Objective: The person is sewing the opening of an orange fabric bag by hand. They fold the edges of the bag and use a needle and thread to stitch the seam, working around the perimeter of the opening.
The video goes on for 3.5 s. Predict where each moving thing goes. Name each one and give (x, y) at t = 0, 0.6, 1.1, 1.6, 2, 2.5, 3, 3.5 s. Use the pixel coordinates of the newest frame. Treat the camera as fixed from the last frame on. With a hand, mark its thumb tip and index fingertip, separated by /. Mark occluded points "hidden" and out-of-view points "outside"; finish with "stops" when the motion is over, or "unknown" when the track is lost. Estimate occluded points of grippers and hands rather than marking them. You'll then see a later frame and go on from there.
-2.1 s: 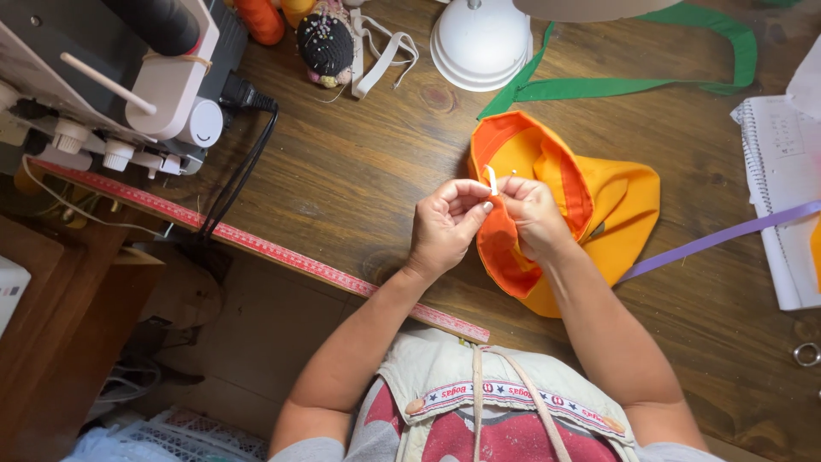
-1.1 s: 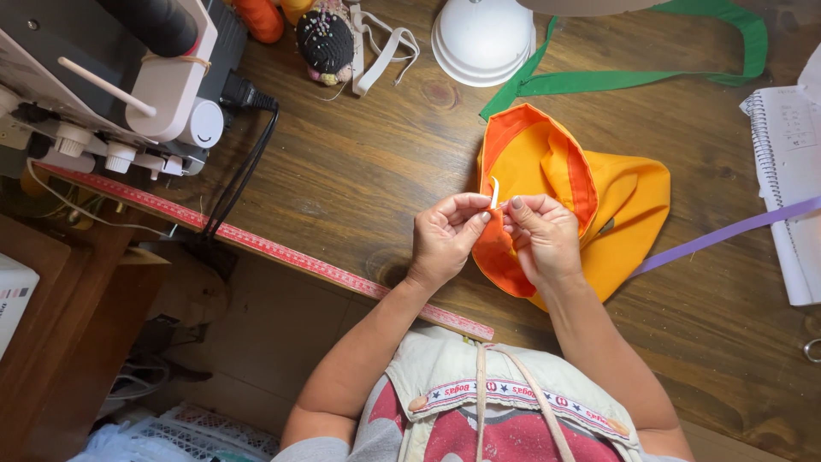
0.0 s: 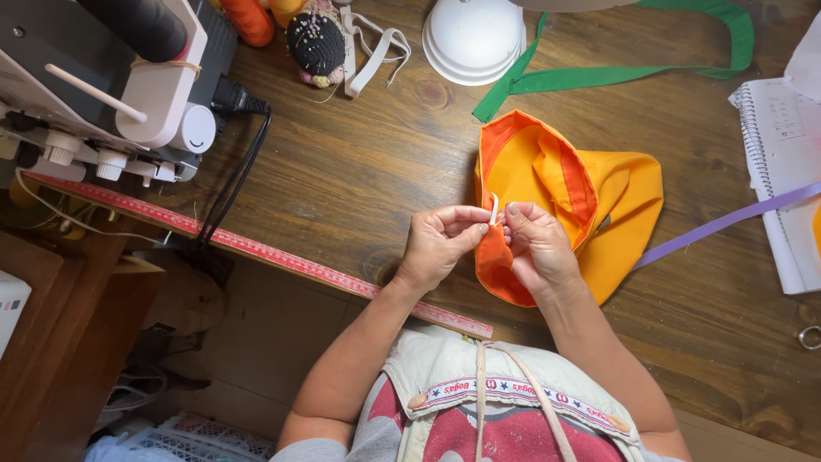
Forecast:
orange fabric bag: (567, 203) (562, 214) (540, 219) (554, 234) (561, 253) (614, 280) (725, 335) outside
left hand: (490, 227)/(493, 210) (488, 236)/(490, 220) (441, 235)/(413, 196) (504, 250)/(518, 207) (558, 257)/(564, 251) (605, 301)/(608, 303) (759, 401)/(754, 385) outside
right hand: (508, 205)/(505, 210) (500, 221)/(503, 223) (525, 261)/(540, 249) (579, 261)/(576, 252) (608, 297)/(599, 288) (628, 324)/(625, 316) (705, 393)/(713, 378) outside

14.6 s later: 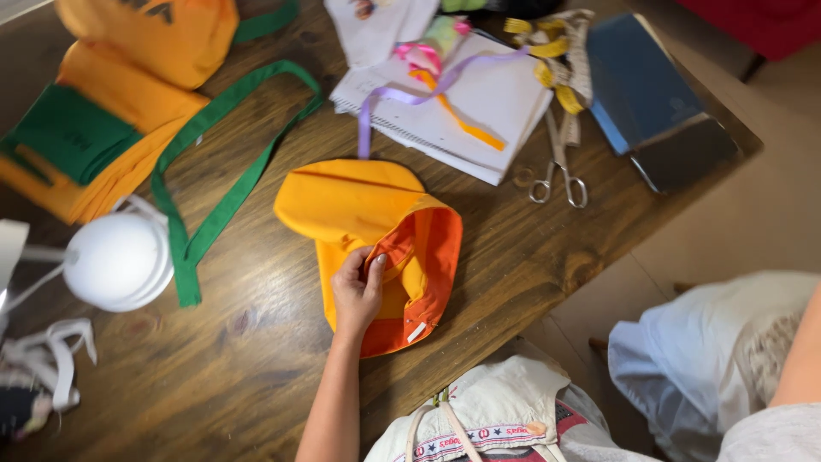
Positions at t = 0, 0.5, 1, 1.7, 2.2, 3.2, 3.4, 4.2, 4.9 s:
orange fabric bag: (378, 244) (345, 255) (321, 291) (316, 357) (271, 430) (324, 396) (326, 397) (330, 387) (331, 377)
left hand: (378, 254)/(379, 252) (349, 269)/(345, 262) (338, 298)/(334, 297) (282, 362)/(265, 348) (178, 408)/(177, 363) (357, 393)/(336, 365) (333, 391)/(317, 387) (332, 371)/(316, 376) (307, 339)/(298, 354)

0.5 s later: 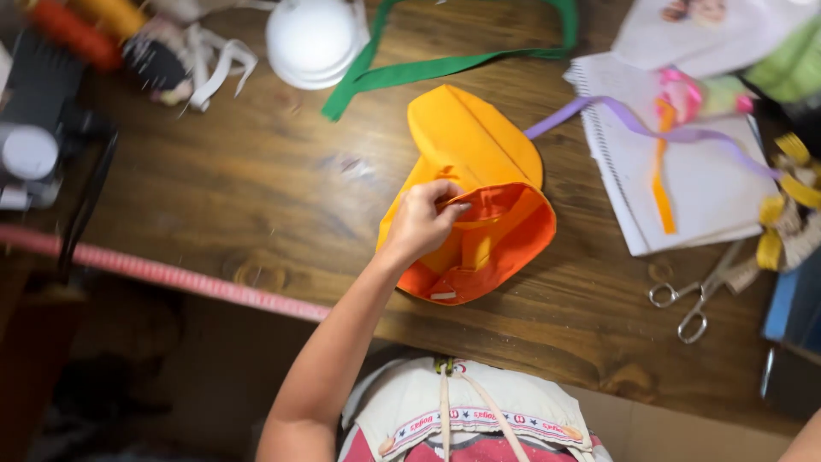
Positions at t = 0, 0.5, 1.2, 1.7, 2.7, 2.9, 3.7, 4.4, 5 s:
orange fabric bag: (472, 195) (437, 203) (389, 245) (339, 263) (375, 277) (375, 279) (381, 276) (394, 270) (397, 274)
left hand: (464, 208)/(466, 200) (444, 221)/(442, 217) (370, 225)/(371, 203) (301, 184)/(323, 153) (407, 300)/(410, 266) (393, 281)/(383, 266) (406, 267)/(391, 259) (410, 227)/(394, 231) (416, 252)/(414, 242)

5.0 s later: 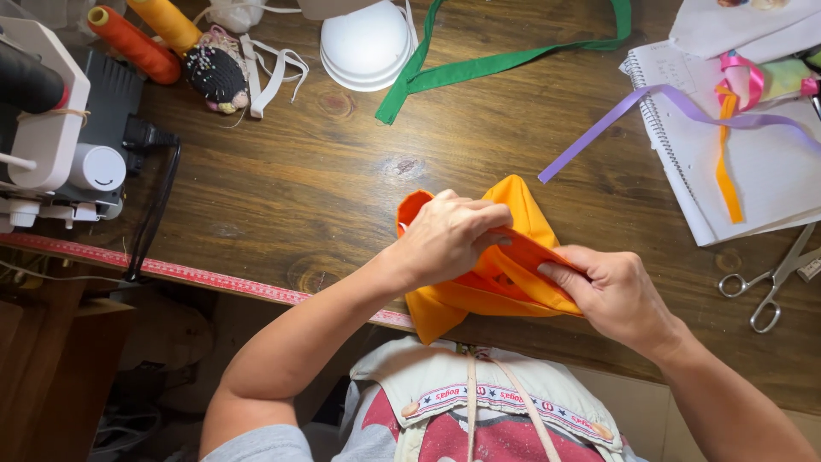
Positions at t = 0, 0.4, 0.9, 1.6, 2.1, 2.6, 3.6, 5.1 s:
orange fabric bag: (490, 263) (504, 263) (532, 279) (522, 291) (524, 286) (542, 280) (540, 282) (556, 290)
left hand: (511, 241)/(508, 230) (541, 289)/(541, 277) (542, 288)/(534, 278) (534, 270)/(520, 261) (534, 239)/(526, 238) (550, 243)/(539, 234) (544, 262)/(545, 253) (536, 292)/(539, 285)
right hand: (545, 264)/(535, 266) (541, 301)/(536, 281) (564, 306)/(565, 309) (560, 275)/(559, 279) (566, 264)/(569, 266) (565, 297)/(587, 228) (574, 263)/(562, 259) (555, 322)/(563, 302)

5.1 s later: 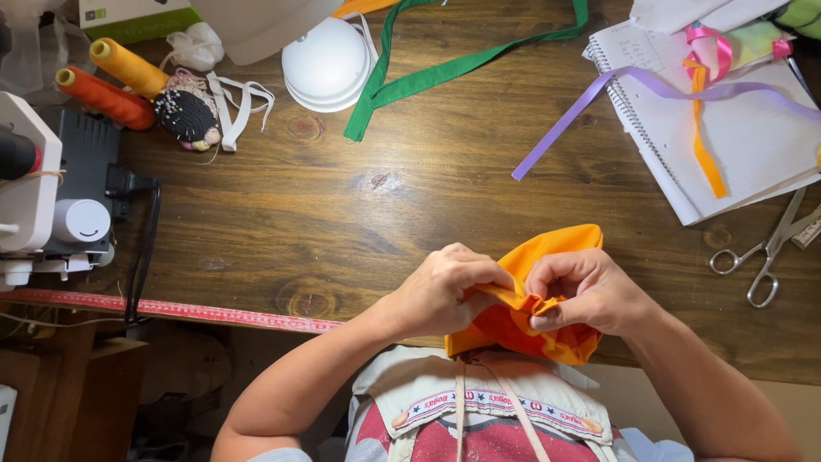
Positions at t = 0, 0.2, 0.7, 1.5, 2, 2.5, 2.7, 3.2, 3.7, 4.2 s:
orange fabric bag: (529, 295) (526, 296) (521, 272) (533, 275) (529, 293) (534, 296) (499, 297) (510, 305) (500, 299) (506, 295)
left hand: (507, 300)/(508, 293) (510, 292)/(512, 287) (445, 231)/(454, 232) (468, 275)/(479, 280) (537, 312)/(534, 312) (477, 263)/(487, 249) (476, 243)/(449, 267) (535, 276)/(529, 270) (536, 266)/(523, 228) (524, 256)/(527, 252)
right hand: (533, 327)/(539, 305) (519, 316)/(532, 293) (593, 302)/(594, 286) (570, 300)/(540, 278) (545, 320)/(540, 301) (602, 249)/(590, 258) (558, 264)/(553, 280) (565, 278)/(560, 289) (546, 254)/(538, 254) (550, 247)/(547, 251)

